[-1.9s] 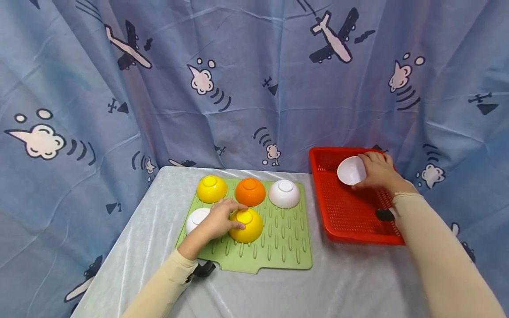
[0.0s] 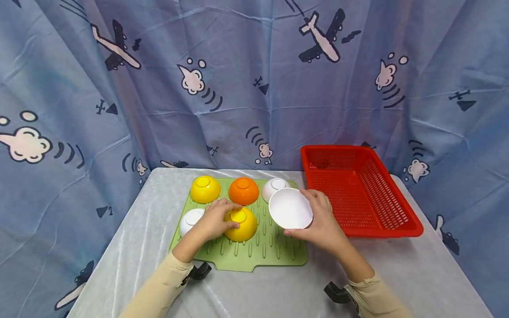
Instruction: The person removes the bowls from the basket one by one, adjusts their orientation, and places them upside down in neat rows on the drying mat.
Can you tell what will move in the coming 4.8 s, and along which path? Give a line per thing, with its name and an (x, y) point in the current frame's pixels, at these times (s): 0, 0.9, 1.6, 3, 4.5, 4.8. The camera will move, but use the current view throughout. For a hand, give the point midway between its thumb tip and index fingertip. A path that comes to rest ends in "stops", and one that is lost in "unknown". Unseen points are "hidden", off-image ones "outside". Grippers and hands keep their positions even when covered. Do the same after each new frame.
white bowl: (290, 209) (279, 218) (273, 213) (273, 217) (271, 226) (276, 223)
left hand: (250, 216) (270, 223) (267, 218) (267, 219) (267, 223) (273, 217)
right hand: (301, 211) (290, 220) (293, 216) (292, 216) (288, 232) (293, 227)

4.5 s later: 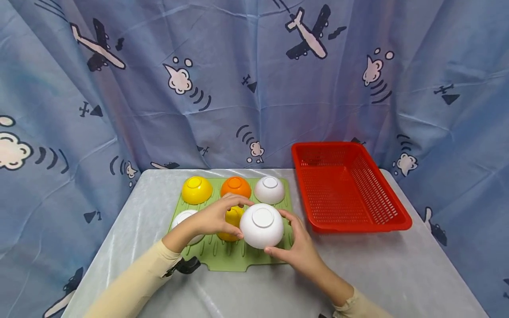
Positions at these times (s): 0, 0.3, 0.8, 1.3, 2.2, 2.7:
left hand: (258, 222) (264, 216) (267, 215) stops
right hand: (279, 230) (284, 225) stops

